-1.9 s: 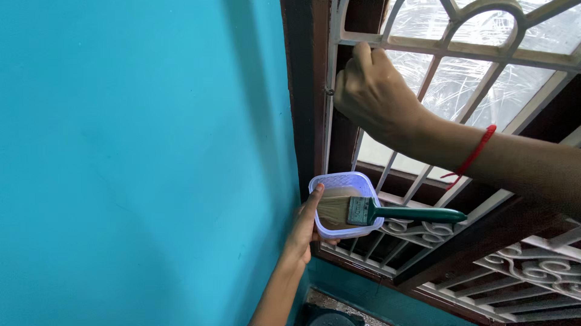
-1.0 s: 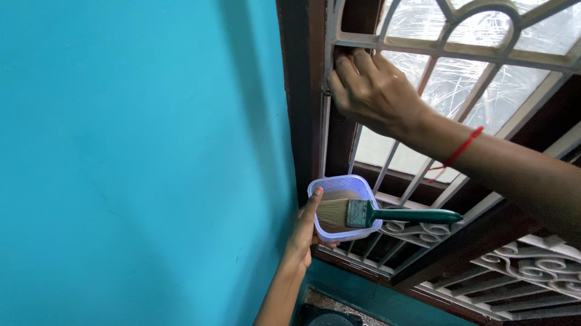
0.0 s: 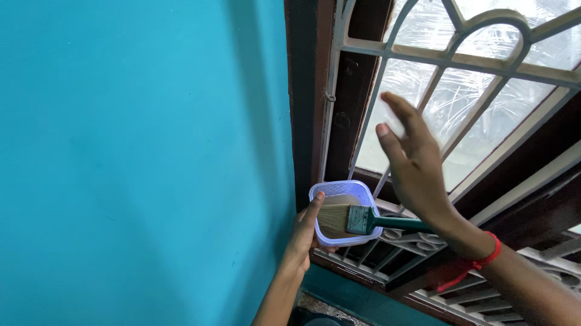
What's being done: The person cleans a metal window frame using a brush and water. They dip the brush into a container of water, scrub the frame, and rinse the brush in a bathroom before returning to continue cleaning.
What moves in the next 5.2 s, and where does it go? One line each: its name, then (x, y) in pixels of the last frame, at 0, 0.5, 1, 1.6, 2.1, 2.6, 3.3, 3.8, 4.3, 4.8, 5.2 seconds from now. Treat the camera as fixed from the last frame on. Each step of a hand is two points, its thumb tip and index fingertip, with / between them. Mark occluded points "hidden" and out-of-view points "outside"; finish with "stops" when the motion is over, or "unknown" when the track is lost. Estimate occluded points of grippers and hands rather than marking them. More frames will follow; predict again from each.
green-handled paintbrush: (376, 221) (370, 222) (368, 216) (370, 218) (374, 217) (374, 213) (351, 214) (355, 215) (356, 215) (362, 215) (363, 214)
wood-framed glass window shutter: (441, 104) (445, 109) (450, 107) (452, 109) (455, 111) (453, 107) (452, 108) (453, 112) (452, 110) (449, 111) (445, 112)
small metal hook latch: (348, 71) (348, 71) (348, 71) (348, 71) (348, 71) (348, 71) (348, 71) (348, 71) (348, 71) (361, 65) (359, 80)
left hand: (318, 197)/(332, 210) (314, 197)/(330, 212) (314, 193)/(330, 208) (318, 193)/(333, 211) (323, 190)/(335, 204) (324, 181)/(334, 198) (323, 185)/(332, 202) stops
right hand: (382, 131)/(385, 100) (406, 83)/(367, 80) (401, 57)/(367, 50) (396, 73)/(365, 63) (397, 58)/(354, 58) (398, 61)/(368, 63) (363, 88)/(370, 75) (374, 64)/(372, 66) (367, 71)/(342, 78) (360, 75)/(356, 79) (360, 93)/(353, 92)

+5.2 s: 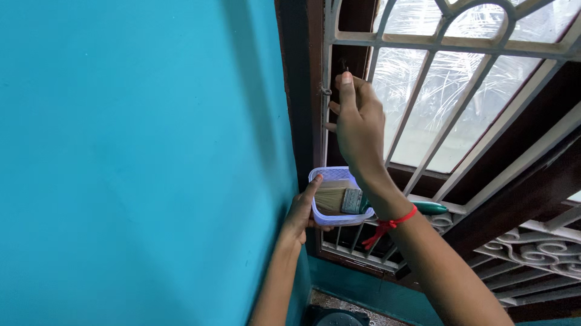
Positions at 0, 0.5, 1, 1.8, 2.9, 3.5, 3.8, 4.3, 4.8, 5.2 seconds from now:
translucent plastic container: (340, 197) (341, 195) (342, 195) (341, 193) (347, 190) (354, 192) (353, 192) (374, 198) (390, 202) (407, 207)
green-handled paintbrush: (363, 202) (369, 201) (370, 202) (370, 201) (377, 197) (384, 199) (368, 199) (410, 207) (459, 193) (459, 203)
small metal hook latch: (345, 69) (343, 73) (340, 77) (333, 78) (335, 78) stops
left hand: (318, 179)/(330, 196) (316, 177)/(329, 196) (316, 178)/(328, 195) (314, 178)/(326, 194) (323, 173)/(332, 187) (329, 172)/(340, 189) (331, 172)/(341, 187) (343, 183)/(352, 191) (360, 189)/(363, 189) (380, 190)/(386, 196)
right hand: (347, 81)/(341, 82) (339, 78)/(346, 85) (338, 77)/(347, 66) (342, 80)/(339, 72) (349, 95)/(330, 85) (371, 117)/(334, 92) (381, 155)/(344, 140) (440, 221)/(441, 195) (481, 197)/(478, 186) (468, 204)/(465, 194)

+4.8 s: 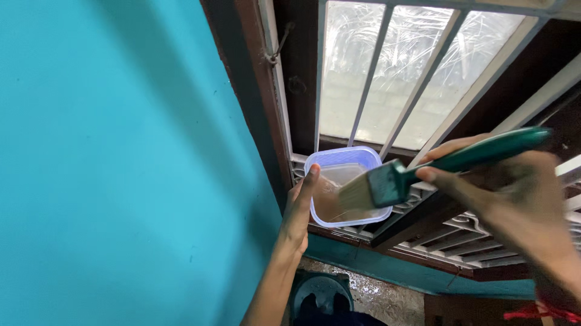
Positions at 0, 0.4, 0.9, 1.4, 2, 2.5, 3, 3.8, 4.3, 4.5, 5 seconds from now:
translucent plastic container: (348, 187) (364, 191) (372, 195) (404, 224) outside outside outside (457, 280) outside outside outside
green-handled paintbrush: (413, 176) (410, 188) (480, 154) (490, 233) outside outside outside (489, 264) (436, 312) outside outside
left hand: (313, 176)/(324, 173) (333, 176)/(346, 180) (339, 179)/(354, 186) (374, 201)/(387, 209) (533, 293)/(533, 299) outside outside (424, 260)/(426, 273) outside/(377, 318) outside outside
right hand: (433, 180)/(432, 168) (419, 189)/(418, 177) (492, 167)/(496, 146) (518, 246)/(537, 221) outside outside outside (498, 256)/(484, 250) (441, 298)/(428, 293) outside outside

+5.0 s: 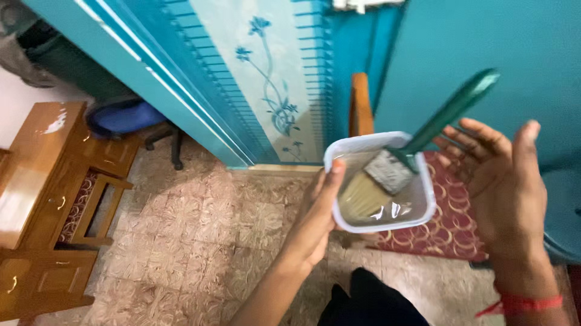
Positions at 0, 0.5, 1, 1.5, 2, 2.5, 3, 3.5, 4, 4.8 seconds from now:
translucent plastic container: (379, 182) (300, 213) (337, 205) (323, 187) (293, 173) (274, 184) (337, 169) (415, 145) (462, 97) (463, 50)
green-handled paintbrush: (411, 149) (321, 174) (367, 180) (351, 162) (315, 144) (290, 156) (339, 146) (421, 110) (492, 61) (531, 11)
blue floral door: (268, 72) (268, 72) (268, 72) (247, 23) (239, 23) (217, 85) (368, 112) stops
left hand: (335, 168)/(345, 160) (257, 199)/(277, 187) (302, 177)/(322, 174) (286, 160)/(311, 162) (251, 153)/(282, 151) (233, 176)/(263, 167) (302, 157)/(325, 155) (384, 128)/(408, 134) (430, 87)/(449, 89) (454, 60)/(445, 64)
right hand: (524, 127)/(457, 125) (356, 48)/(387, 64) (362, 99)/(392, 108) (371, 83)/(387, 96) (335, 55)/(359, 56) (274, 100)/(276, 87) (349, 115)/(353, 108) (425, 98)/(444, 93) (495, 51)/(510, 48) (551, 5)/(558, 3)

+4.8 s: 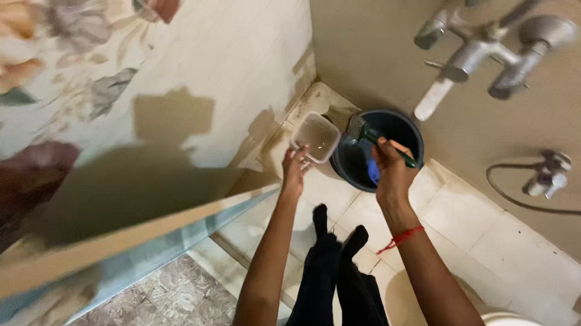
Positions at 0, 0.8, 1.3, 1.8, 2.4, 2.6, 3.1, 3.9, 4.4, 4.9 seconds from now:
translucent plastic container: (315, 138) (262, 77) (302, 80) (287, 144) (322, 150) (323, 152) (329, 159) (325, 157) (321, 162) (332, 165)
green-handled paintbrush: (372, 136) (362, 108) (363, 125) (345, 153) (368, 148) (366, 155) (382, 153) (394, 159) (390, 160) (387, 165)
metal tap with white lever: (549, 177) (549, 177) (549, 177) (549, 177) (350, 101) (348, 104) (351, 107) (365, 117) (360, 119) (361, 123)
left hand: (307, 147)/(299, 144) (279, 96)/(250, 81) (302, 108)/(315, 87) (287, 151)/(275, 147) (313, 146)/(303, 143) (316, 146)/(307, 145) (319, 152)/(311, 151) (317, 149)/(310, 146) (316, 152)/(311, 154) (324, 155)/(319, 154)
right hand: (387, 139)/(391, 138) (369, 113)/(375, 113) (358, 126)/(367, 129) (339, 143)/(339, 138) (342, 123)/(356, 113) (342, 131)/(348, 118) (357, 126)/(355, 119) (371, 135)/(370, 128) (369, 133)/(369, 131) (367, 140)/(366, 135)

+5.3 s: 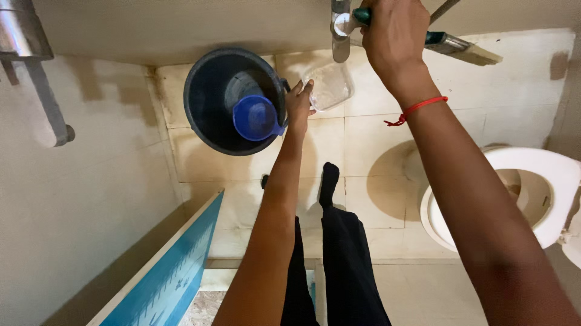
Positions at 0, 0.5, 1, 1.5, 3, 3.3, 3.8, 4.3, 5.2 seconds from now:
translucent plastic container: (328, 85) (322, 81) (308, 74) (323, 84) (344, 75) (345, 77) (353, 64) (361, 59) (363, 37)
green-handled paintbrush: (427, 39) (412, 44) (364, 94) (367, 72) (365, 73) (368, 56) (375, 59) (380, 52) (387, 30)
metal tap with white lever: (345, 24) (326, 24) (301, 30) (240, 10) stops
left hand: (311, 81)/(302, 79) (307, 81)/(299, 80) (305, 77)/(298, 78) (307, 88)/(300, 87) (325, 81)/(316, 77) (328, 80)/(318, 77) (333, 72)/(326, 69) (340, 66)/(332, 63) (341, 48)/(333, 46)
right hand: (373, 21)/(370, 20) (366, 25)/(354, 20) (327, 67)/(324, 57) (424, 13)/(405, 26) (370, 52)/(375, 63) (372, 34)/(383, 43) (377, 34)/(386, 47) (392, 23)/(397, 37) outside/(406, 12)

